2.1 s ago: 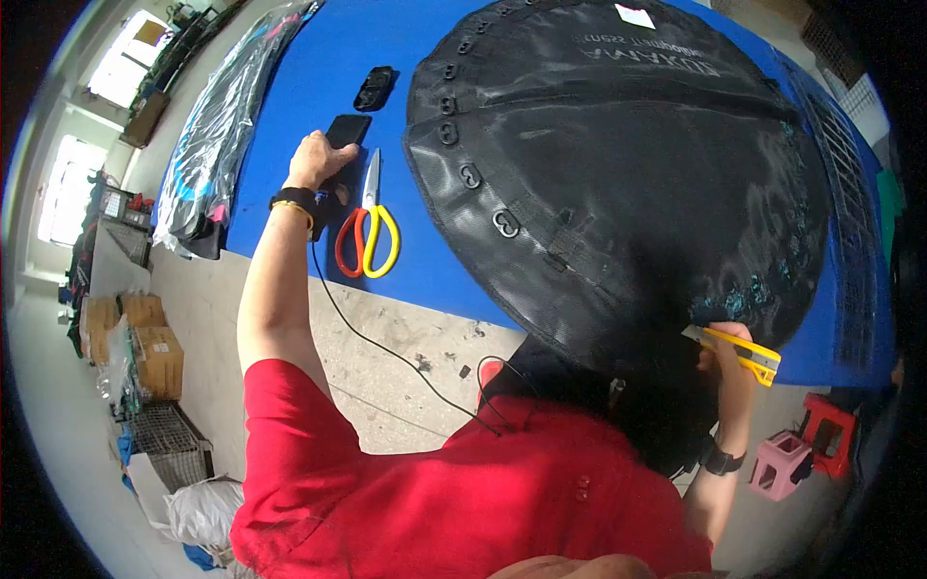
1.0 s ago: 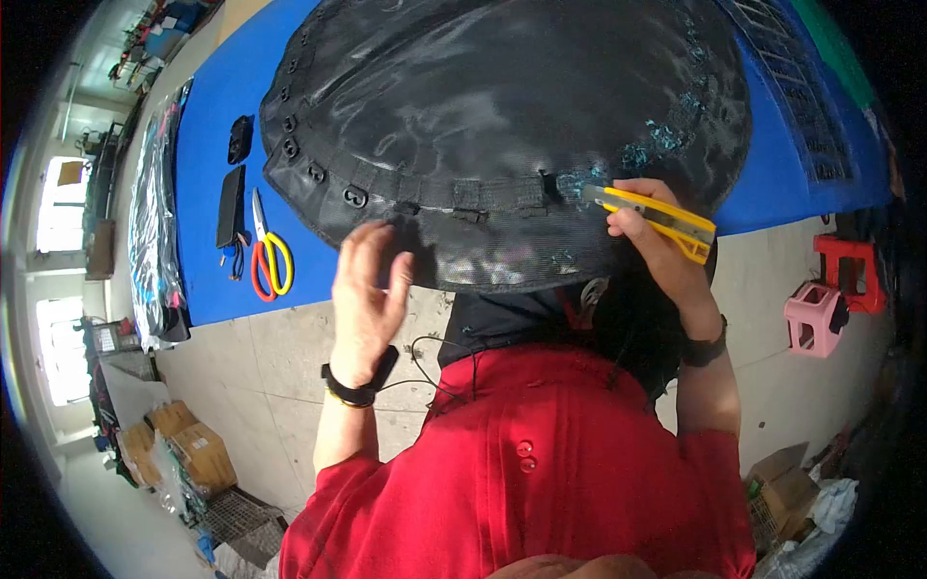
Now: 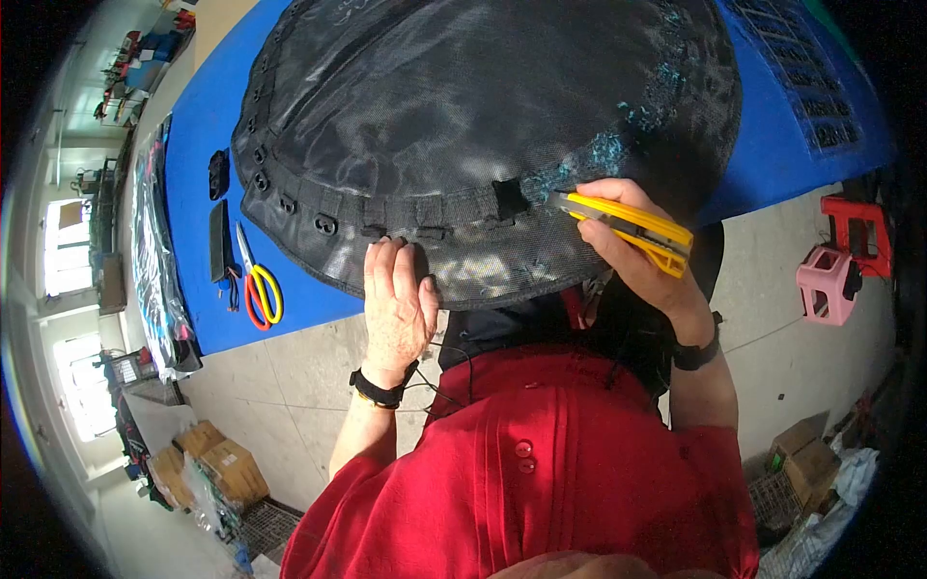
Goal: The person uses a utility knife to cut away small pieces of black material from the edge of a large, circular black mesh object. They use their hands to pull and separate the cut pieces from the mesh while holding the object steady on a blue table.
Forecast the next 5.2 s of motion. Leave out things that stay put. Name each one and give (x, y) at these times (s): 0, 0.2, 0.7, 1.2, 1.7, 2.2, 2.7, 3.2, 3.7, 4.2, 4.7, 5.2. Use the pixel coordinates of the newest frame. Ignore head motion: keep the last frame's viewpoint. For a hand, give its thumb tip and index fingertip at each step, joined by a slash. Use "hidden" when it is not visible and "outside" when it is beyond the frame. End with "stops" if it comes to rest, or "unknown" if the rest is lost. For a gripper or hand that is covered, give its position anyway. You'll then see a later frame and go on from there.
yellow utility knife: (629, 226) (629, 226) (627, 226) (627, 227) (626, 226) (622, 224) (589, 217) (589, 214) (602, 234) (607, 231) (595, 218) (601, 220)
black webbing strap: (490, 200) (490, 200) (490, 200) (490, 200) (495, 199) (496, 219) (495, 218) (500, 207) stops
left hand: (427, 282)/(407, 244) (426, 282)/(408, 244) (424, 280)/(406, 246) (480, 259)/(443, 221) (511, 198)/(482, 196) (489, 200)/(475, 204) (487, 201)/(476, 208) (492, 199)/(479, 201) (495, 203)/(477, 207) (500, 204)/(490, 216) stops
right hand: (592, 228)/(587, 201) (591, 228)/(587, 202) (587, 227)/(583, 204) (584, 231)/(582, 207) (585, 230)/(585, 194) (584, 225)/(582, 190) (548, 215)/(547, 175) (550, 214)/(544, 182) (563, 232)/(558, 203) (560, 223)/(561, 196) (551, 208)/(548, 186) (558, 212)/(553, 195)

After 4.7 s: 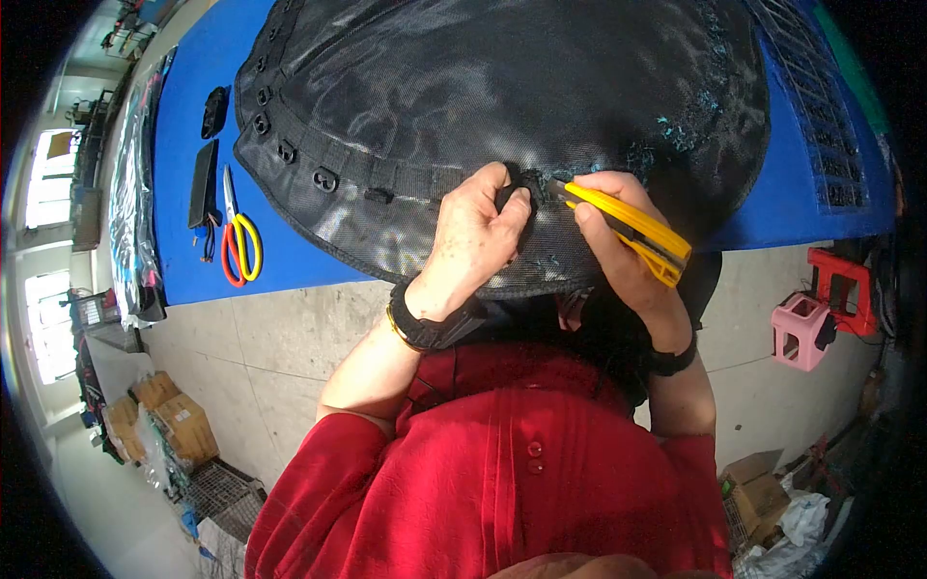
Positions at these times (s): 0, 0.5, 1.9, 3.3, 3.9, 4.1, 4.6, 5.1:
yellow utility knife: (629, 226) (634, 229) (627, 224) (628, 230) (621, 222) (618, 223) (612, 216) (617, 215)
left hand: (528, 191)/(517, 200) (526, 190)/(515, 201) (525, 193)/(512, 206) (521, 187)/(510, 189) (513, 183)/(506, 181) stops

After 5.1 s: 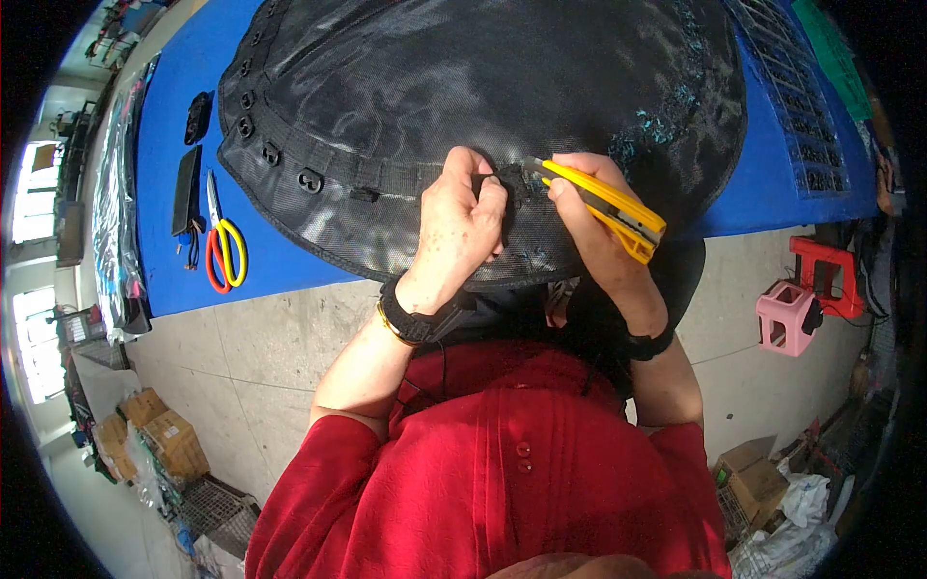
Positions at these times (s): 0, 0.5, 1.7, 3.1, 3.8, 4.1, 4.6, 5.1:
yellow utility knife: (601, 203) (600, 203) (597, 199) (614, 216) (615, 215) (612, 214) (605, 202) (611, 206)
right hand: (560, 184)/(561, 164) (558, 183)/(560, 164) (554, 179)/(557, 161) (571, 200)/(570, 182) (571, 202)/(569, 187) (566, 198)/(565, 180) (560, 185)/(561, 168) (567, 194)/(569, 180)

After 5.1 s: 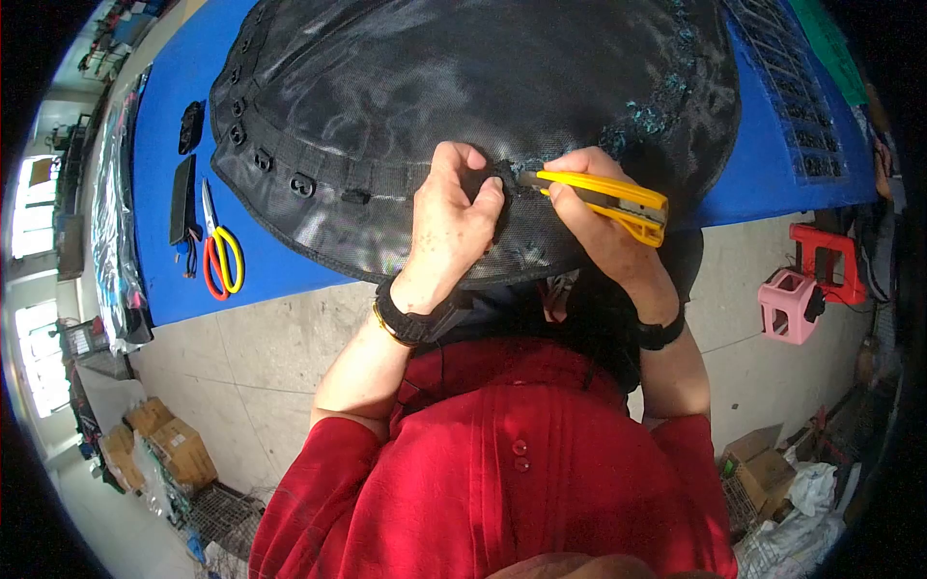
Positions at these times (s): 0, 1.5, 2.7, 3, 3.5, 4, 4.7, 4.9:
yellow utility knife: (603, 198) (591, 188) (636, 190) stops
right hand: (557, 188)/(558, 174) (544, 177)/(545, 157) (601, 181)/(600, 157) (600, 180)/(597, 155) (606, 177)/(599, 155) (606, 177)/(602, 149) stops

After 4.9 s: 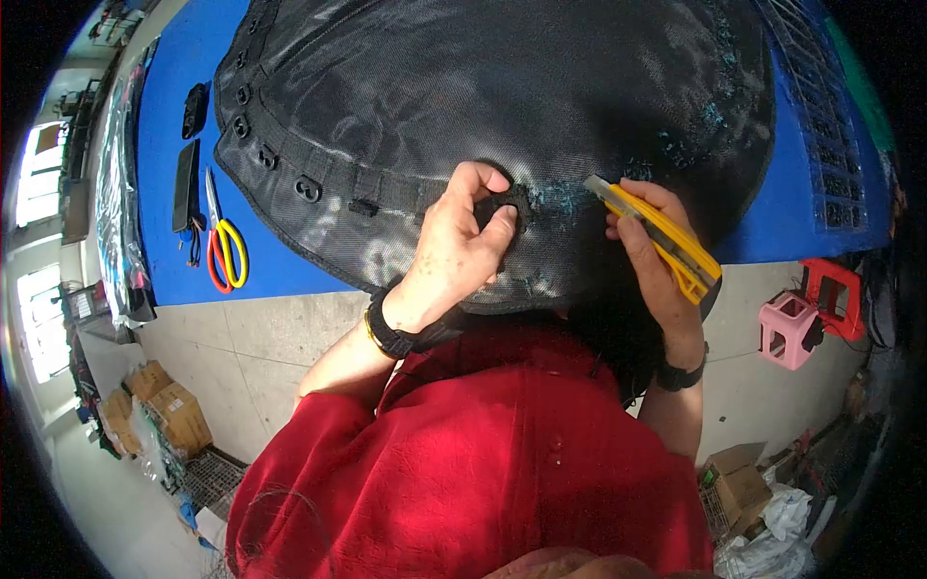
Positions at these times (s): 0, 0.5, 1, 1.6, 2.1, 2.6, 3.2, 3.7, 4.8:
left hand: (511, 211)/(497, 184) (514, 212)/(498, 183) (511, 213)/(496, 184) (512, 211)/(516, 184) (511, 210)/(517, 195) (512, 207)/(507, 203) stops

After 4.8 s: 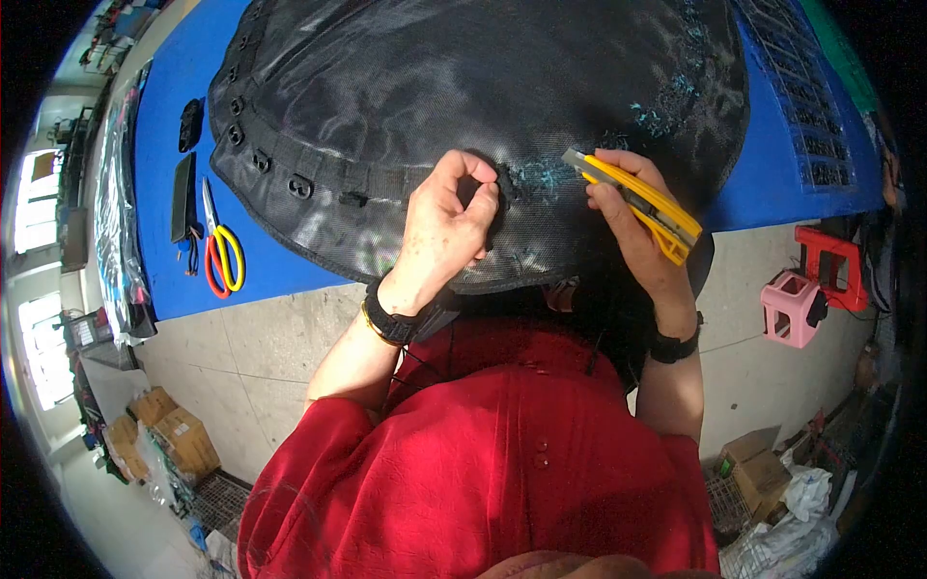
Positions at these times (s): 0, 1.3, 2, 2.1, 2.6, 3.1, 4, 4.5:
yellow utility knife: (637, 201) (615, 218) (585, 201) (585, 201) (589, 206) (596, 217) (605, 229) (609, 232)
right hand: (601, 187)/(602, 159) (588, 213)/(579, 173) (546, 197)/(545, 161) (547, 197)/(543, 162) (555, 201)/(549, 168) (565, 212)/(557, 183) (578, 226)/(569, 203) (579, 224)/(571, 205)

